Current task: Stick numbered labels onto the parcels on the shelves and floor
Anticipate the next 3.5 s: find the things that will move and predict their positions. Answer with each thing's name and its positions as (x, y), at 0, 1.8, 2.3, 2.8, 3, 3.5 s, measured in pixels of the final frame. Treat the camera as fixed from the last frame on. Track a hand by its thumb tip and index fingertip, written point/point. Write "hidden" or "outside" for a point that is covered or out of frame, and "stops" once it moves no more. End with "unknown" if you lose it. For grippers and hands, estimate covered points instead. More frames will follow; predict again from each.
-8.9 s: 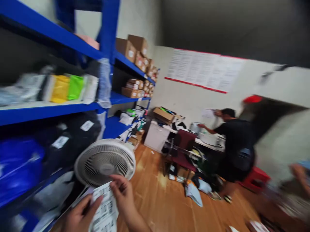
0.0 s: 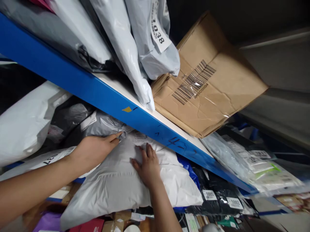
strip of numbered labels: (121, 136) hidden hidden hidden (114, 169) outside
right hand: (132, 160)/(140, 147) (133, 162)/(140, 151) (133, 163)/(141, 151) (133, 162)/(140, 150) (139, 159)/(137, 154) (130, 192)/(129, 191)

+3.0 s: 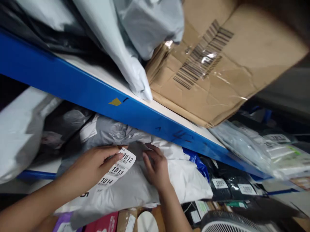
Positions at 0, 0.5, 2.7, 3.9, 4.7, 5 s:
strip of numbered labels: (115, 171) outside outside outside (42, 219) outside
left hand: (124, 155)/(126, 154) (124, 202)/(116, 204) outside (131, 218)/(110, 227) (51, 181)/(61, 181) outside/(15, 198)
right hand: (142, 157)/(140, 151) (133, 198)/(134, 195) (129, 226)/(127, 193) (143, 139)/(143, 139) (78, 136)/(66, 120) (95, 133)/(83, 136)

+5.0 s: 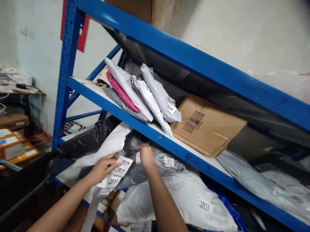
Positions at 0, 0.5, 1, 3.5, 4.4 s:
strip of numbered labels: (114, 179) (122, 184) (134, 171) (117, 170) (115, 173)
number label 1014: hidden (131, 158) hidden (130, 139) hidden
number label 1015: hidden hidden hidden (125, 161) (114, 156)
left hand: (120, 163)/(118, 171) (130, 159)/(131, 164) (130, 146)/(127, 143) (118, 162)/(113, 173) (111, 158)/(100, 168)
right hand: (142, 150)/(136, 151) (133, 157)/(133, 156) (133, 140)/(131, 141) (128, 160)/(127, 156) (120, 154)/(118, 157)

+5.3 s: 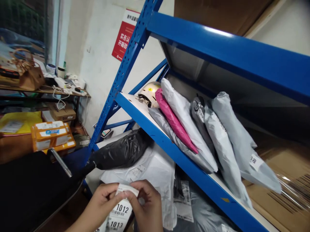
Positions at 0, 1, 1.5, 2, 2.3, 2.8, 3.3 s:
strip of numbered labels: (120, 214) (114, 203) (102, 187) outside hidden hidden hidden
number label 1016: (127, 190) (127, 161) (127, 150) (133, 187) hidden hidden hidden
left hand: (126, 194)/(121, 200) (125, 179)/(117, 189) (101, 168)/(103, 177) unknown

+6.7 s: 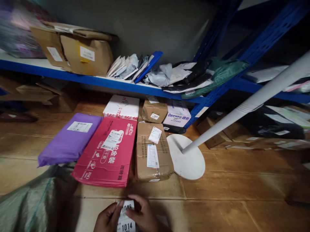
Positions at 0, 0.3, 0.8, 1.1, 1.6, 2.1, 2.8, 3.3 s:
strip of numbered labels: (127, 218) (122, 215) (114, 214) (111, 217) outside (81, 201) (83, 217) (73, 189)
number label 1013: hidden hidden (114, 186) (112, 188) (106, 194) (113, 186) hidden hidden
left hand: (125, 204)/(124, 215) (120, 196)/(121, 201) (116, 195)/(117, 195) (114, 198)/(114, 195) outside (80, 192)/(83, 193) (84, 199)/(90, 202) (64, 167)/(70, 175)
right hand: (127, 207)/(128, 198) (122, 193)/(125, 193) (118, 181)/(118, 184) (117, 179)/(116, 187) (107, 195)/(108, 197) (113, 183)/(115, 189) (95, 191)/(94, 187) (64, 168)/(72, 167)

